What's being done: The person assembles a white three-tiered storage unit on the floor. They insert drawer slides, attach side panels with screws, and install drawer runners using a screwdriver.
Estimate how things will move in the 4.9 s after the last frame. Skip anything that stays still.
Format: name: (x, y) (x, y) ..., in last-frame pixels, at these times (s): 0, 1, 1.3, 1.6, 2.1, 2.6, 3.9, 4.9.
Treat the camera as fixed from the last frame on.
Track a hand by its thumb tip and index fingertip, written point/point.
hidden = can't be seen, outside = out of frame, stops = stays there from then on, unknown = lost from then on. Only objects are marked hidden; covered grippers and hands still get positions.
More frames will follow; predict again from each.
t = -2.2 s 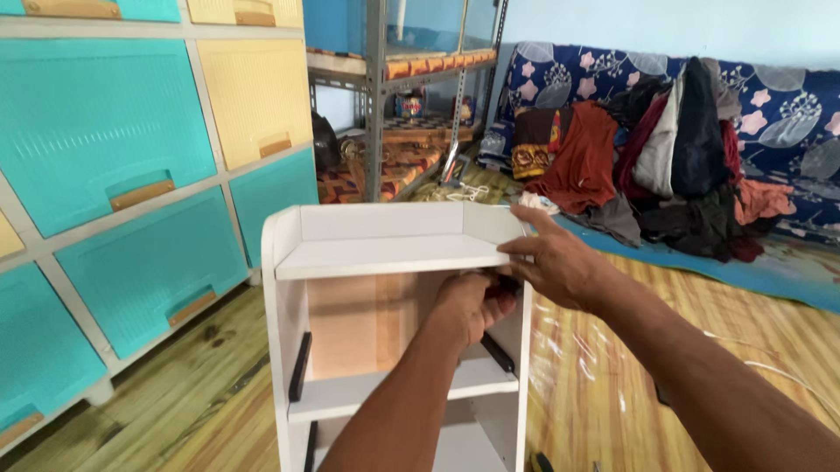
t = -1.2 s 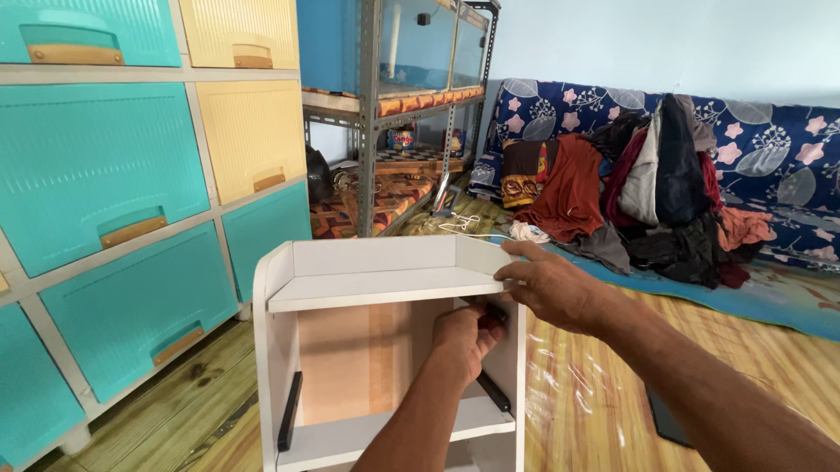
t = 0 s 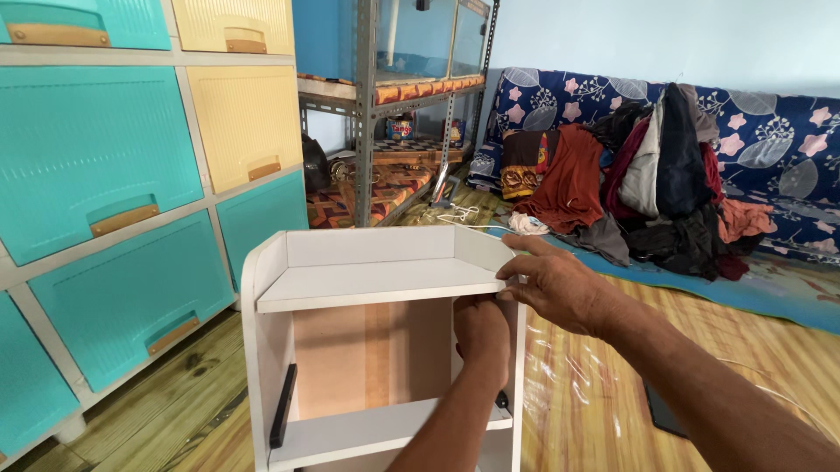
black plastic drawer runner: (492, 303) (490, 299) (498, 304) (497, 309) (495, 308) (492, 305) hidden (455, 343)
left hand: (483, 290)/(487, 291) (483, 279)/(485, 280) (490, 280)/(495, 281) (489, 293)/(494, 292) (488, 298)/(492, 292) (486, 285)/(484, 280) (468, 285)/(482, 287) (464, 324)/(453, 289)

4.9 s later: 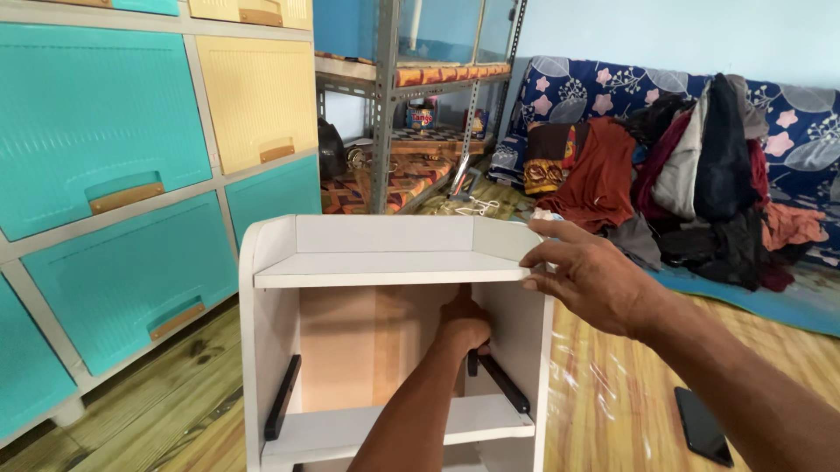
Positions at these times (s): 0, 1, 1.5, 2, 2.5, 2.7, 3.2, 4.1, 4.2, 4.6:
black plastic drawer runner: (471, 344) (472, 348) (465, 348) (461, 341) (485, 328) (489, 326) (473, 326) (518, 303) stops
left hand: (482, 323)/(471, 285) (467, 294)/(481, 297) (460, 284)/(476, 298) (441, 303)/(463, 311) (476, 302)/(488, 311) (485, 303)/(484, 303) (477, 309)/(483, 310) (505, 288)/(511, 290) stops

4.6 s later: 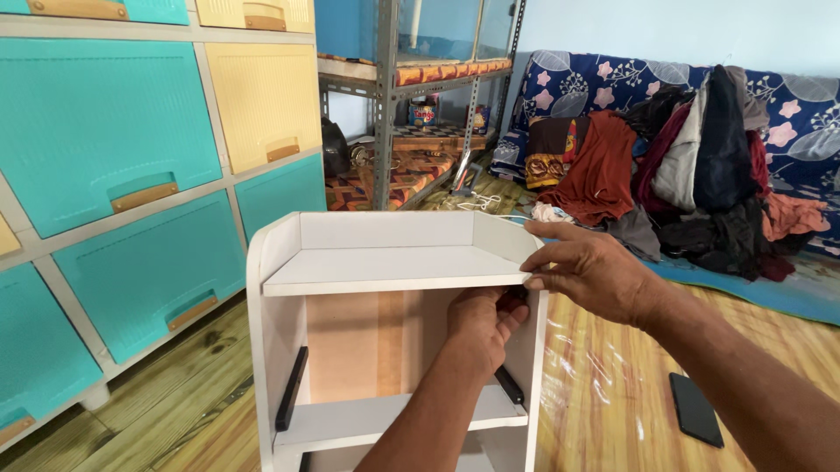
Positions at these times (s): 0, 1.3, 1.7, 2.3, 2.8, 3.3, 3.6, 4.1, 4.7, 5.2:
white three-tier storage unit: (398, 353) (389, 342) (392, 347) (392, 361) (388, 389) (386, 415) (400, 421) (409, 421) (409, 432) (409, 432)
left hand: (501, 277)/(505, 278) (489, 280)/(501, 286) (495, 285)/(511, 293) (505, 317)/(497, 314) (497, 327)/(492, 327) (507, 347)/(507, 336) (501, 365)/(500, 357) (508, 388)/(501, 372) outside outside
right hand: (533, 284)/(525, 267) (525, 288)/(519, 270) (529, 293)/(523, 277) (544, 349)/(525, 307) (547, 363)/(527, 315) (544, 384)/(529, 344) (544, 413)/(530, 345) (522, 434)/(527, 367) outside outside

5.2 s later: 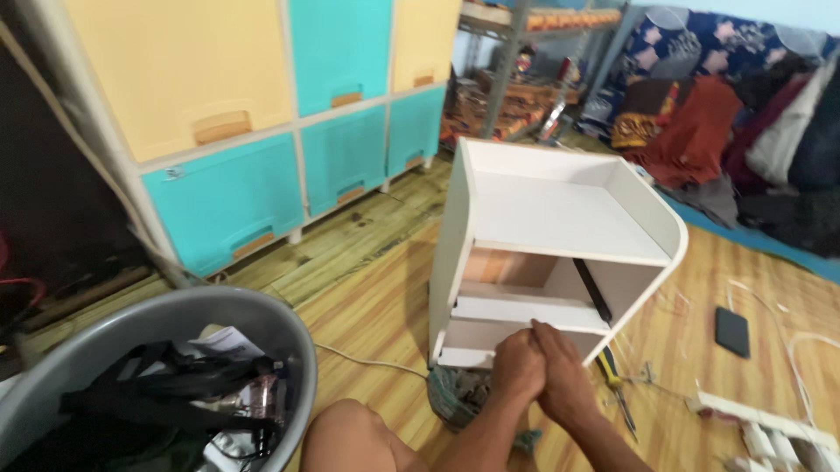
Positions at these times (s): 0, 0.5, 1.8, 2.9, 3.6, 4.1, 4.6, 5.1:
left hand: (539, 330)/(541, 340) (510, 363)/(507, 363) (442, 370)/(432, 356) (445, 361)/(432, 347) (446, 357)/(439, 345) (446, 339)/(443, 335) (460, 332)/(437, 325) (527, 336)/(513, 329)
right hand: (529, 371)/(535, 319) (495, 393)/(512, 352) (464, 374)/(462, 355) (446, 353)/(436, 351) (452, 347)/(452, 348) (483, 360)/(487, 355) (518, 354)/(522, 349) (535, 335)/(529, 330)

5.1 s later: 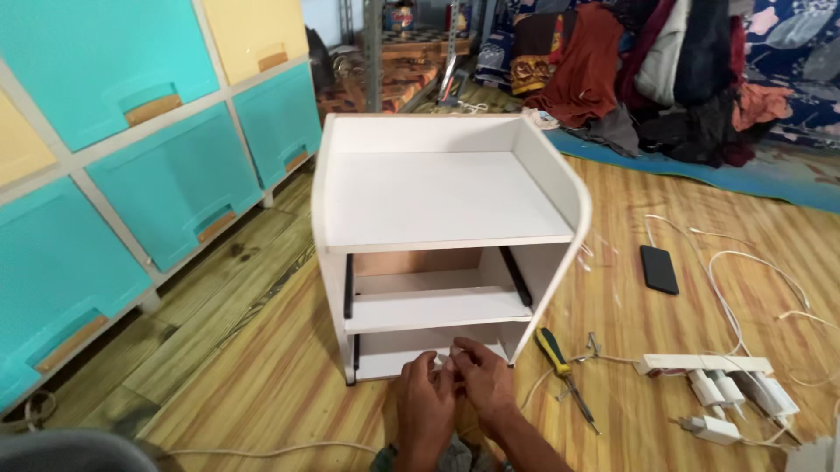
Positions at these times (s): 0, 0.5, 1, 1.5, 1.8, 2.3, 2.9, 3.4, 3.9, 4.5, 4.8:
grey-green cleaning rag: (453, 456) (453, 456) (453, 456) (453, 456) (453, 456) (448, 418) (495, 336) (491, 282) (449, 195) (384, 166) (456, 222)
left hand: (448, 363)/(433, 354) (493, 341)/(474, 328) (507, 260)/(503, 221) (486, 241)/(490, 208) (482, 232)/(491, 207) (489, 239)/(488, 207) (493, 238)/(475, 246) (489, 201)/(471, 187) (390, 175)/(377, 153) (368, 180)/(357, 153) (442, 198)/(433, 160)
right hand: (459, 353)/(454, 344) (491, 346)/(482, 337) (504, 273)/(498, 262) (502, 246)/(484, 239) (452, 362)/(446, 366) (463, 385)/(445, 376) (523, 260)/(501, 245) (508, 225)/(498, 215) (425, 215)/(429, 199) (379, 173)/(372, 168) (433, 184)/(451, 189)

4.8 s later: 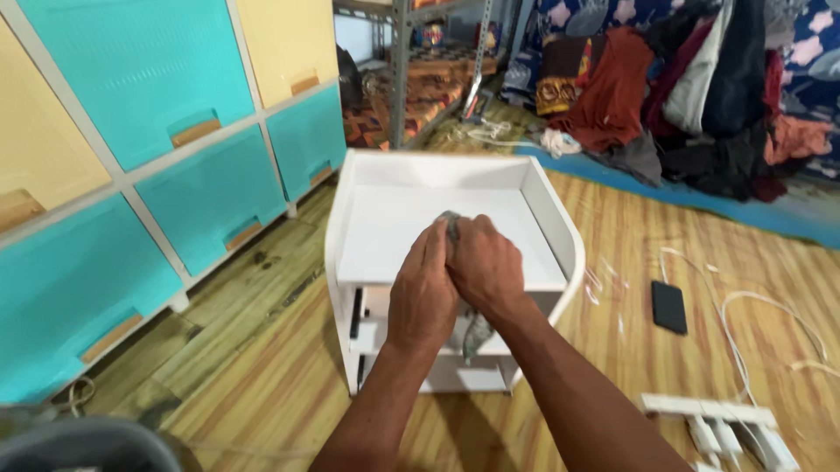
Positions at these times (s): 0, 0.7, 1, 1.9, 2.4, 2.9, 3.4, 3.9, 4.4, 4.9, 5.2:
white three-tier storage unit: (449, 269) (449, 269) (449, 269) (449, 269) (435, 271) (423, 260) (412, 250) (408, 267) (415, 272) (424, 274) (422, 270)
grey-green cleaning rag: (459, 269) outside (499, 469) (532, 413) (523, 389) (564, 305) (512, 302) (518, 304) (532, 315) (504, 402) (513, 402)
left hand: (446, 250)/(439, 214) (492, 371)/(479, 382) (527, 369)/(500, 352) (538, 343)/(527, 342) (522, 357)/(502, 354) (528, 333)/(512, 311) (520, 309)/(509, 287) (529, 311)/(518, 306) (535, 333)/(523, 326) (507, 378)/(472, 375) (548, 408)/(523, 395)
right hand: (440, 233)/(457, 236) (491, 385)/(494, 391) (534, 391)/(533, 394) (541, 389)/(529, 380) (519, 367)/(520, 351) (551, 281)/(553, 263) (513, 290)/(519, 280) (514, 303)/(513, 303) (526, 311)/(530, 295) (522, 383)/(532, 360) (560, 388)/(561, 386)

